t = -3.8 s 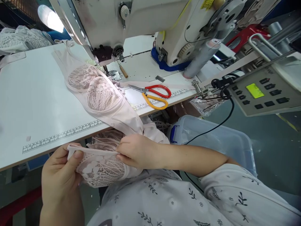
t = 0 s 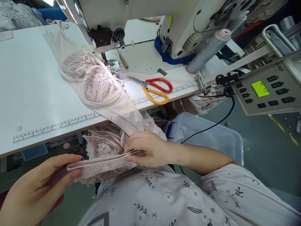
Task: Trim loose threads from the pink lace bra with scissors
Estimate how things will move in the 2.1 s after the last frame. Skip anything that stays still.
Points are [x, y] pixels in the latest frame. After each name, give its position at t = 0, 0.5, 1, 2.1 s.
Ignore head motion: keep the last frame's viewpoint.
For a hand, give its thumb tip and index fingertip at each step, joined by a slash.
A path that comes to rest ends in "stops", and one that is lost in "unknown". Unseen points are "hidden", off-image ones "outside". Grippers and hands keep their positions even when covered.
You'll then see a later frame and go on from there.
right hand: [127, 159]/[126, 157] [128, 156]/[129, 154] [130, 153]/[133, 152] [128, 154]/[126, 154]

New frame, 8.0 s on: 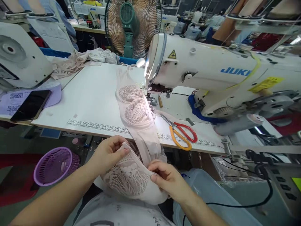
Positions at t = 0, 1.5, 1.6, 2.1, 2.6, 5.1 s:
pink lace bra: [131, 176] [128, 176] [127, 174] [130, 173] [117, 162] [135, 180]
left hand: [130, 149]/[127, 146] [131, 150]/[125, 154] [127, 149]/[124, 150] [124, 145]/[123, 144] [111, 143]/[109, 139] unknown
right hand: [150, 177]/[147, 175] [135, 144]/[138, 146] [135, 143]/[138, 145] [130, 142]/[130, 146] [128, 167]/[129, 172] [182, 187]/[177, 184]

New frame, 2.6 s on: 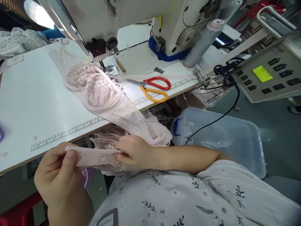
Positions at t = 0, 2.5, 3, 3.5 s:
pink lace bra: [98, 159] [120, 164] [113, 152] [111, 150]
right hand: [115, 154]/[120, 156] [167, 139]/[164, 138] [168, 121]/[164, 121] [159, 91]/[156, 81]

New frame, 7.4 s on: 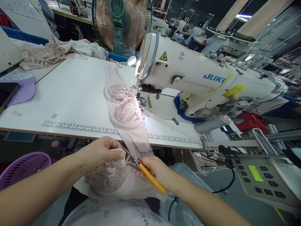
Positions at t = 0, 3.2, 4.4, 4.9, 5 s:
pink lace bra: [113, 178] [111, 184] [123, 165] [97, 161] [108, 162]
red and yellow handled scissors: [144, 169] [175, 165] [192, 187] [146, 151] [145, 157]
left hand: [129, 155]/[120, 160] [76, 168]/[78, 153] unknown
right hand: [135, 173]/[147, 172] [172, 166]/[181, 172] [156, 189]/[165, 184] [133, 156]/[141, 153] [137, 159]/[143, 156]

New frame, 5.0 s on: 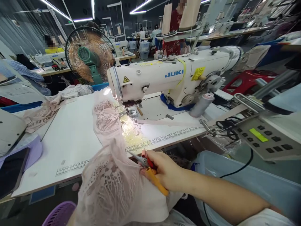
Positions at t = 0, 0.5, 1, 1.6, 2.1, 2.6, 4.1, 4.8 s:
pink lace bra: [118, 188] [148, 221] [135, 195] [144, 192] [146, 192] [148, 192] [144, 184] [148, 203]
red and yellow handled scissors: [150, 168] [136, 200] [144, 162] [128, 165] [122, 164] [122, 166] [145, 199] [151, 183]
right hand: [144, 174]/[147, 169] [151, 202]/[145, 197] [144, 167]/[150, 162] [136, 171]/[138, 166] [133, 175]/[134, 165] [133, 175]/[134, 166] [141, 217]/[154, 210] [148, 199]/[156, 193]

